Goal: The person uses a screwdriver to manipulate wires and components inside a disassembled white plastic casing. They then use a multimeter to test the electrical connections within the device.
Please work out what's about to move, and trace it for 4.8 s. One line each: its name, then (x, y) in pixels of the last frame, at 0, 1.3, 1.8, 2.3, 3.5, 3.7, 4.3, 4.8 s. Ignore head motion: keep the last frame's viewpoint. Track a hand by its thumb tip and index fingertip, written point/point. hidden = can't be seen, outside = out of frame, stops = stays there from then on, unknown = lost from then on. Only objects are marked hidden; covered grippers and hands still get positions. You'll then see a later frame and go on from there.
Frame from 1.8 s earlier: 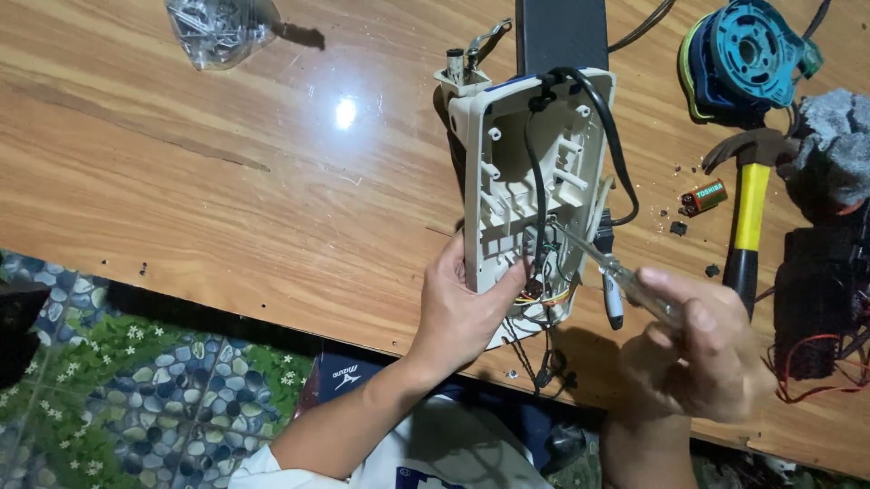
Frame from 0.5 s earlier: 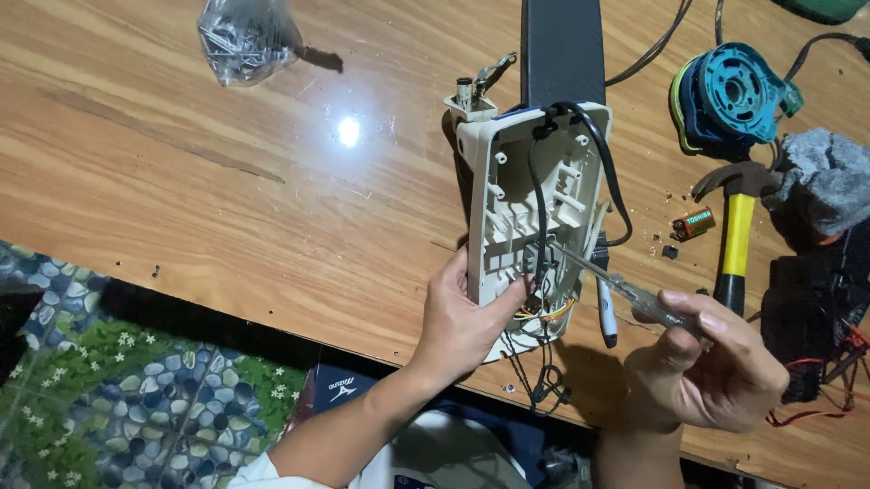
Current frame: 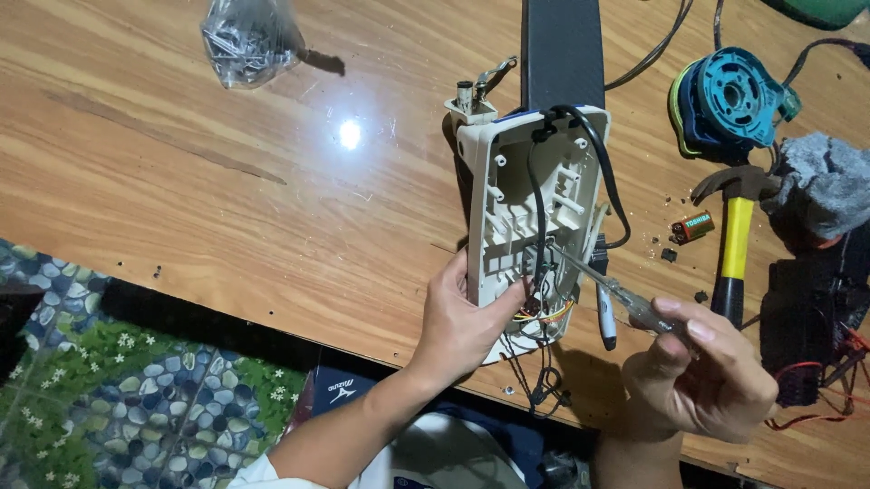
right hand: (676, 338)/(716, 331) (673, 344)/(714, 343) (659, 333)/(695, 345) (658, 351)/(706, 357) (652, 334)/(691, 357) (649, 335)/(690, 352) (639, 349)/(670, 338) (645, 342)/(695, 337)

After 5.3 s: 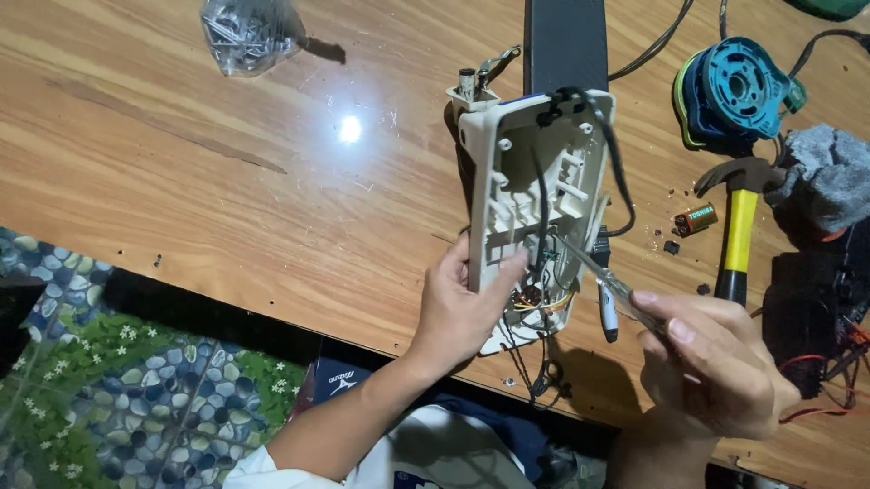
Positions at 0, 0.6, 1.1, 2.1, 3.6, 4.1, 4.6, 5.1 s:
left hand: (523, 263)/(520, 251) (524, 267)/(517, 254) (523, 260)/(518, 254) (522, 261)/(519, 250) (519, 257)/(518, 261) (516, 257)/(519, 255) (518, 260)/(519, 256) (510, 256)/(516, 274)
right hand: (641, 329)/(682, 331) (638, 338)/(678, 337) (641, 331)/(687, 329) (636, 346)/(657, 333) (668, 343)/(664, 325) (678, 348)/(692, 308) (702, 341)/(700, 309) (599, 275)/(598, 251)

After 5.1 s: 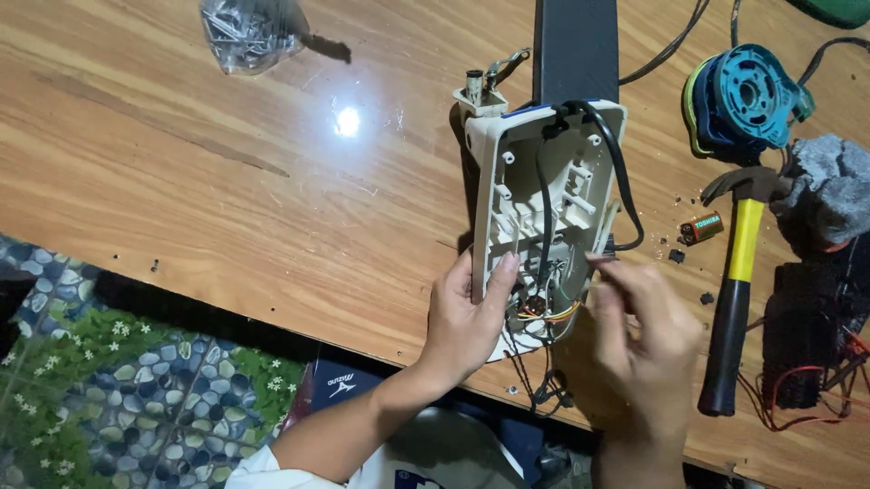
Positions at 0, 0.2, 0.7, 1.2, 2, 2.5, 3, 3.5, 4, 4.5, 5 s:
white plastic casing: (544, 224) (543, 222) (533, 220) (522, 228) (514, 229) (510, 232) (519, 230) (515, 232) (518, 243) (518, 249) (509, 241)
clear-handled screwdriver: hidden hidden hidden (614, 263) (631, 332) hidden hidden hidden hidden hidden hidden
left hand: (512, 263)/(518, 281) (511, 264)/(515, 276) (505, 263)/(511, 278) (503, 260)/(511, 271) (494, 268)/(507, 270) (491, 269)/(505, 267) (495, 273)/(507, 270) (493, 274)/(505, 271) (494, 276)/(506, 274) (498, 283)/(506, 292) (502, 282)/(507, 282)
right hand: (601, 283)/(600, 258) (576, 279)/(579, 249) (563, 290)/(565, 265) (595, 258)/(602, 208) (574, 297)/(643, 257) (565, 320)/(587, 302) (582, 376)/(600, 377) (589, 346)/(608, 317) (588, 324)/(620, 286) (563, 329)/(562, 313) (550, 284)/(547, 276)

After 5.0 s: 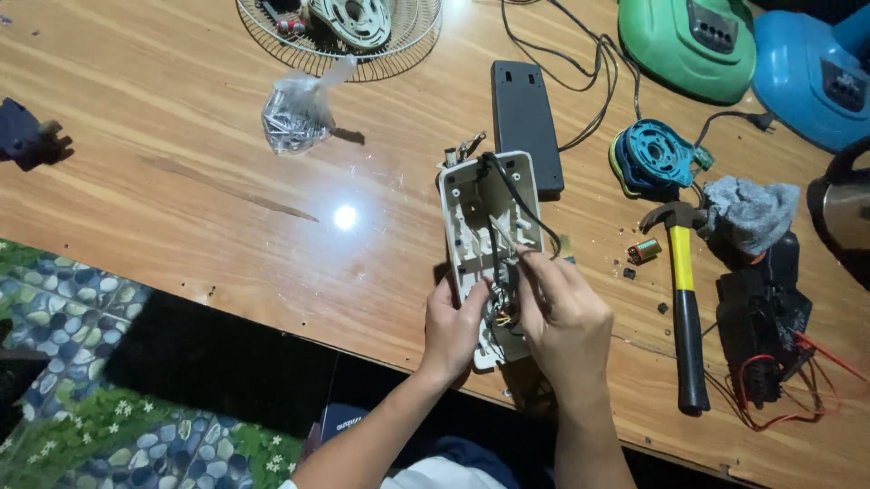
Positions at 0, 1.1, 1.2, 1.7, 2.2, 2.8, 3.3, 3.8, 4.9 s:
black power cord: (525, 206) (525, 206) (525, 206) (533, 231) (642, 205) (660, 185) (570, 226) (533, 266) (524, 100)
left hand: (491, 287)/(495, 288) (483, 282)/(494, 281) (482, 284)/(493, 283) (474, 286)/(484, 284) (479, 285)/(488, 286) (481, 287)/(489, 286) (479, 288)/(481, 298) (478, 288)/(485, 288) (501, 288)/(491, 276)
right hand: (521, 267)/(517, 260) (561, 302)/(573, 280) (566, 294)/(577, 264) (550, 269)/(540, 251) (640, 226)/(644, 213) (678, 207)/(682, 192) (652, 266)/(642, 249) (568, 310)/(549, 263) (520, 136)/(522, 133)

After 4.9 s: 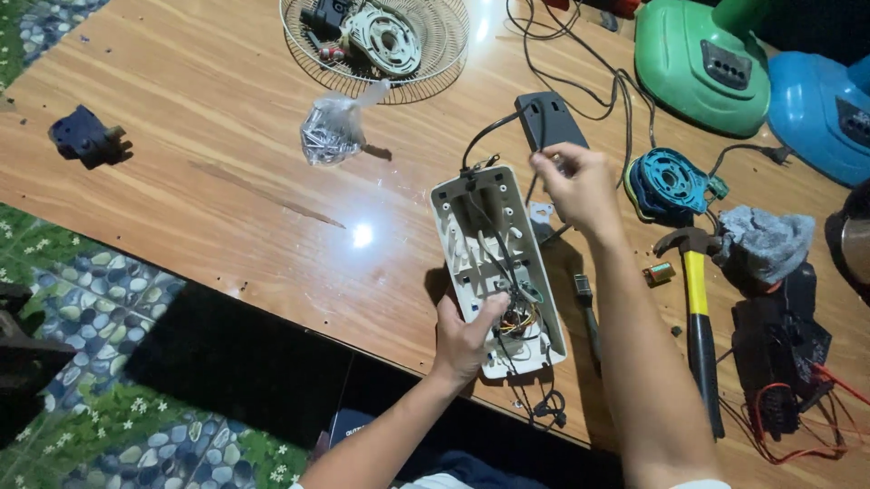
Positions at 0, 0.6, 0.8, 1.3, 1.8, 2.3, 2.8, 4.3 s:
white plastic casing: (499, 269) (490, 268) (493, 264) (502, 265) (514, 262) (509, 276) (509, 282) (544, 271)
black power cord: (541, 129) (557, 171) (571, 206) (523, 251) (545, 252) (548, 183) stops
left hand: (514, 300)/(504, 289) (515, 291)/(508, 296) (514, 293)/(507, 299) (514, 292)/(503, 286) (518, 301)/(510, 292) (514, 313)/(504, 292) (515, 317)/(509, 297) (511, 315)/(482, 272)
right hand: (536, 162)/(539, 159) (526, 231)/(523, 217) (555, 264)/(554, 234) (559, 278)/(554, 257) (575, 277)/(563, 244) (562, 263)/(566, 236) (582, 287)/(585, 276) (605, 275)/(621, 241)

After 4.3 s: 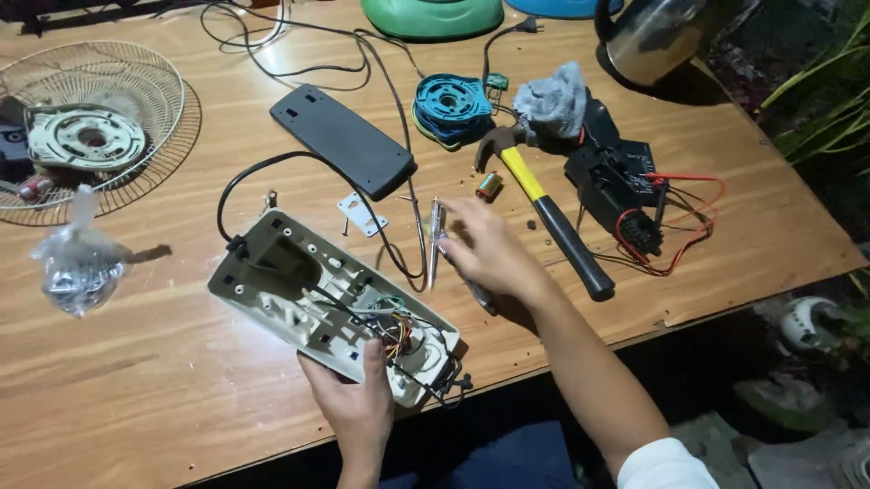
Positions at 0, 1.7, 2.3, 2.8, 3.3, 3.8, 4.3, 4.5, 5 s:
white plastic casing: (334, 307) (275, 461) (275, 461) (340, 327) (355, 280) (344, 298) (324, 281) stops
clear-handled screwdriver: (435, 240) (464, 216) stops
left hand: (374, 344)/(326, 320) outside (229, 425)/(173, 408) (265, 395)/(205, 361) (322, 368)/(288, 339) (321, 372)/(288, 345) (361, 367)/(316, 333) (368, 356)/(321, 327) (352, 342)/(305, 318)
right hand: (444, 242)/(438, 203) (549, 333)/(553, 261) (461, 379)/(445, 328) (464, 310)/(454, 274) (458, 301)/(460, 292) (455, 303)/(447, 271) (434, 302)/(444, 298) (436, 302)/(443, 298) (432, 303)/(433, 293)

